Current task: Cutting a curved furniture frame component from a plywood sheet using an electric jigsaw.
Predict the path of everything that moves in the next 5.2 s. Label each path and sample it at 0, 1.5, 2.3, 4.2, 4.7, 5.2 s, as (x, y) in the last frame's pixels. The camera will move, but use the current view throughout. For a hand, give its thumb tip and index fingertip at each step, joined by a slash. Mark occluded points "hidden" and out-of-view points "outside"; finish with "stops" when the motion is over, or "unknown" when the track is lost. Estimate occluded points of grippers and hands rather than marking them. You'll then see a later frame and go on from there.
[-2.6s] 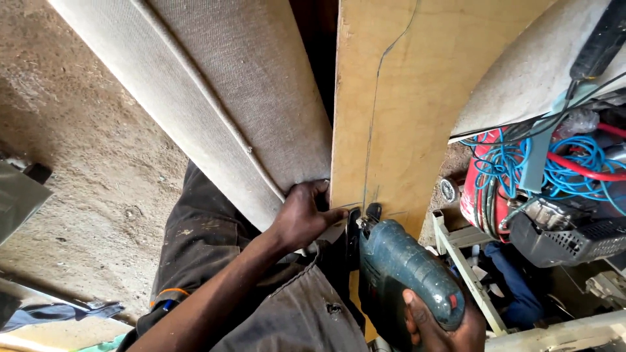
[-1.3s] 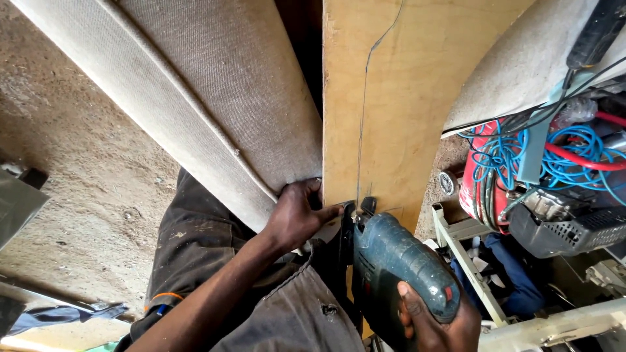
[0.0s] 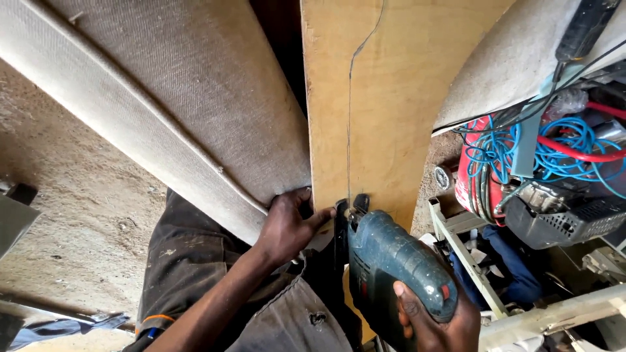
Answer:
blue electric jigsaw: (393, 269) (394, 257) (396, 250) (392, 239) (399, 237) (423, 230)
curved plywood sheet: (383, 73) (382, 63) (379, 52) (403, 18) (398, 19) (388, 28)
left hand: (336, 211)/(318, 220) (336, 206)/(325, 216) (336, 205)/(325, 214) (344, 183)/(345, 179) (348, 180)/(343, 167) (340, 185)/(331, 186)
right hand: (398, 285)/(415, 257) (399, 277)/(421, 236) (400, 271)/(418, 237) (390, 270)/(420, 233) (399, 259)/(418, 219) (419, 253)/(425, 211)

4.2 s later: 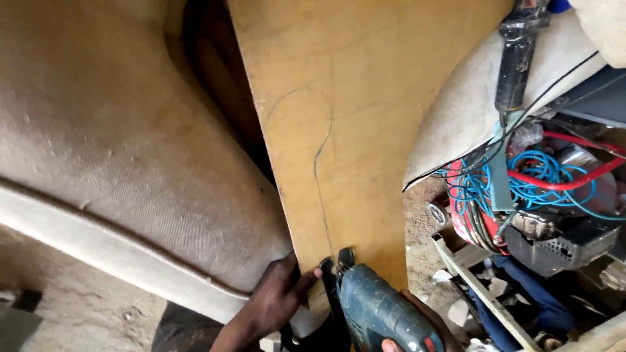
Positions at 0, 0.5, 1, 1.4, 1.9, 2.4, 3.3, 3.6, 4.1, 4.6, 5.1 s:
blue electric jigsaw: (379, 309) (380, 310) (393, 309) (400, 309) (389, 307) (391, 304) (376, 295) (375, 292) (374, 289) stops
curved plywood sheet: (347, 122) (345, 121) (339, 127) (337, 126) (335, 125) (340, 127) (348, 124) (349, 117) (353, 113) stops
left hand: (321, 267)/(325, 258) (325, 263)/(322, 246) (321, 265)/(314, 264) (317, 264)/(289, 289) (314, 265)/(286, 290) (319, 265)/(290, 288) (327, 261)/(325, 252) (328, 260)/(327, 240) (325, 263)/(328, 243) stops
right hand: (382, 343)/(405, 298) (383, 335)/(397, 288) (389, 335)/(395, 287) (395, 335)/(397, 283) (382, 333)/(394, 282) (385, 328)/(394, 280) (375, 317)/(387, 272) (372, 311)/(389, 269) (375, 308)/(390, 266) (377, 306)/(393, 266) (377, 300)/(390, 262)

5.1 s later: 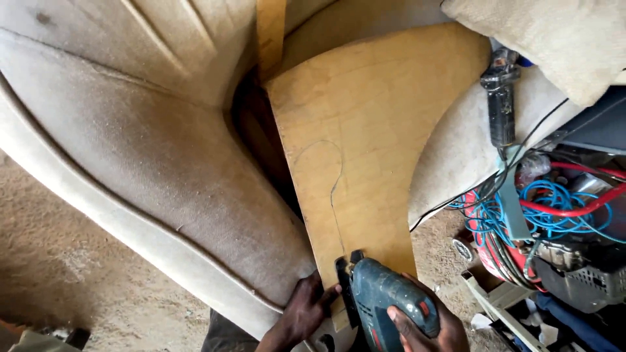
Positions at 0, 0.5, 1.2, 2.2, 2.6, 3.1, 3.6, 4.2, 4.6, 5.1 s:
left hand: (340, 282)/(346, 268) (341, 282)/(344, 270) (341, 285)/(346, 269) (341, 289)/(346, 270) (342, 289)/(349, 273) (339, 289)/(345, 271) (339, 288)/(346, 272) (339, 290)/(347, 276) (340, 289)/(345, 272) (330, 275)/(338, 258)
right hand: (392, 312)/(401, 280) (391, 308)/(396, 274) (388, 300)/(393, 269) (387, 295)/(389, 269) (386, 292)/(389, 286) (386, 289)/(392, 301) (385, 284)/(395, 300) (384, 283)/(395, 296) (383, 281)/(396, 298) (383, 288)/(384, 267)

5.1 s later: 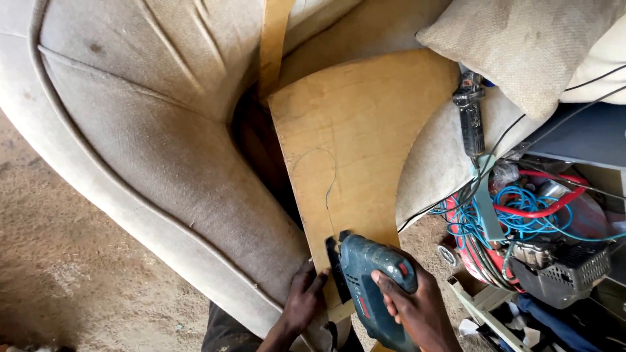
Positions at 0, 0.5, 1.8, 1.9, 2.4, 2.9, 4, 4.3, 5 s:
blue electric jigsaw: (374, 281) (377, 283) (373, 276) (373, 276) (372, 273) (372, 271) (368, 263) (368, 262) (367, 258)
left hand: (328, 268)/(334, 254) (319, 247)/(326, 262) stops
right hand: (375, 273)/(375, 258) (379, 273)/(380, 269) (376, 261)/(387, 280) (376, 260)/(388, 280) (374, 256)/(387, 278) (374, 252)/(387, 270) (372, 243)/(383, 261) (371, 240)/(382, 255) (372, 235)/(382, 248)

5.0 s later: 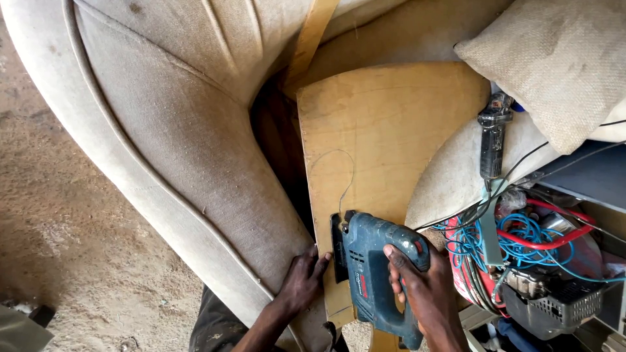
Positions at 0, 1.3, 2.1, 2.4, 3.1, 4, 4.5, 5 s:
blue electric jigsaw: (379, 270) (376, 265) (380, 265) (384, 263) (381, 261) (377, 257) stops
left hand: (329, 251)/(338, 251) (324, 243)/(333, 236) (326, 236)/(333, 230) stops
right hand: (387, 247)/(396, 262) (382, 243)/(383, 240) (391, 251)/(390, 232) (395, 257)/(396, 225) (382, 240)/(391, 222) (381, 233)/(389, 216) (381, 228)/(389, 214) (381, 232)/(384, 224)

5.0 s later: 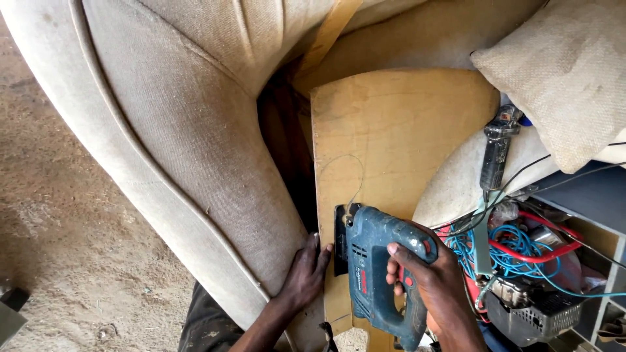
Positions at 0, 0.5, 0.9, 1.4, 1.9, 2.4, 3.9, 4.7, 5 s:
blue electric jigsaw: (383, 268) (381, 263) (379, 262) (376, 259) (391, 270) (388, 281) (391, 274) (392, 270) (393, 269)
left hand: (331, 243)/(337, 234) (329, 242)/(333, 234) (328, 242)/(335, 236) (327, 234)/(330, 219) (336, 226)/(347, 222) (342, 232)/(343, 229) (344, 224)/(346, 215) (350, 228)/(346, 216) (350, 229)/(348, 217)
right hand: (390, 246)/(392, 237) (388, 239)/(397, 259) (388, 238)/(394, 252) (384, 236)/(383, 236) (404, 262)/(402, 266) (403, 276)/(407, 257) (403, 264)/(403, 249) (405, 260)/(405, 248) (406, 258)/(405, 250)

